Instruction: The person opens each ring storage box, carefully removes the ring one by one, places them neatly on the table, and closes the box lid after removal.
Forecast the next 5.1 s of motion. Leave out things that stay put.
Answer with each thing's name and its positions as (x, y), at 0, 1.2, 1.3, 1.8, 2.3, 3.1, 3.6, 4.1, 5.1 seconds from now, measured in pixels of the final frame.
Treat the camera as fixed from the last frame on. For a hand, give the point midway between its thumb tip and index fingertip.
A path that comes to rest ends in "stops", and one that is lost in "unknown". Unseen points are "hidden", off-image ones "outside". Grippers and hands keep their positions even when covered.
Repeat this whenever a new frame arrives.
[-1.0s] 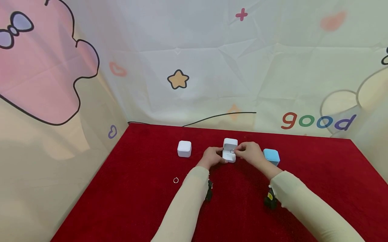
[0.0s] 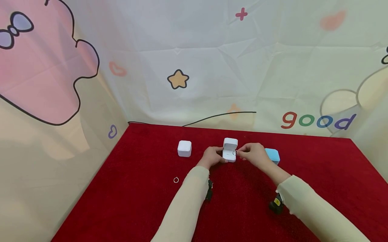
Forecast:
silver ring: (234, 153) (234, 164) (233, 165) (232, 169) (230, 174) (228, 180) (227, 181) stops
right hand: (237, 151) (235, 162) (234, 163) (234, 167) (232, 171) (229, 176) stops

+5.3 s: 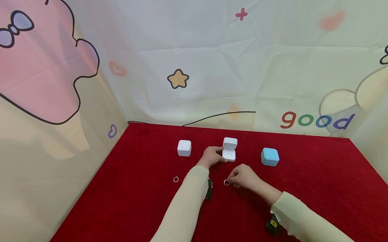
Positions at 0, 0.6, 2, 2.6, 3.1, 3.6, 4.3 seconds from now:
right hand: (228, 178) (229, 179) (228, 177) (233, 160) (236, 152) (237, 148) (239, 140)

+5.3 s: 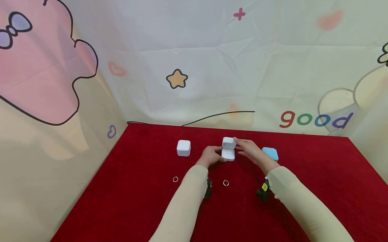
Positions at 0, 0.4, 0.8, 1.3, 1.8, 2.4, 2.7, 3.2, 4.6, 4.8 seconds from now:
right hand: (234, 138) (232, 138) (232, 140) (231, 142) (230, 144) (229, 147) stops

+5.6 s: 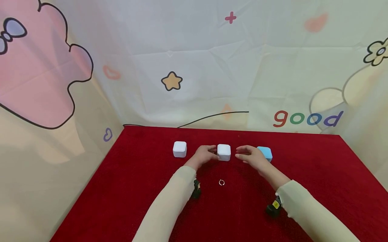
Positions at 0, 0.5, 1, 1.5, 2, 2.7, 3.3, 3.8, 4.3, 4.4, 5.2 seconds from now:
left hand: (218, 149) (217, 152) (223, 151) (237, 151) (248, 152) (255, 154) (259, 158) unknown
right hand: (235, 150) (245, 150) (257, 148) (266, 145) (272, 145) (271, 146) (265, 150) stops

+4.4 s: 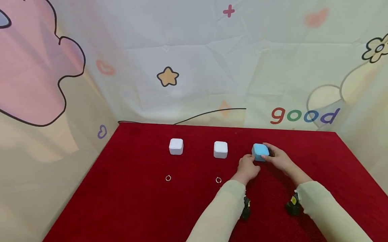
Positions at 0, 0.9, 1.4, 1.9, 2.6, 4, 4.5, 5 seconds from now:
right hand: (259, 148) (260, 147) (260, 146) (260, 145) (260, 144) (260, 141) stops

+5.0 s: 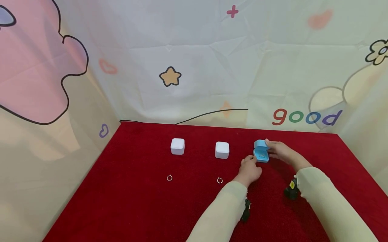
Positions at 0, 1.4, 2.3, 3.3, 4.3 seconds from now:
right hand: (261, 140) (269, 140) (265, 150) (262, 155) (262, 155)

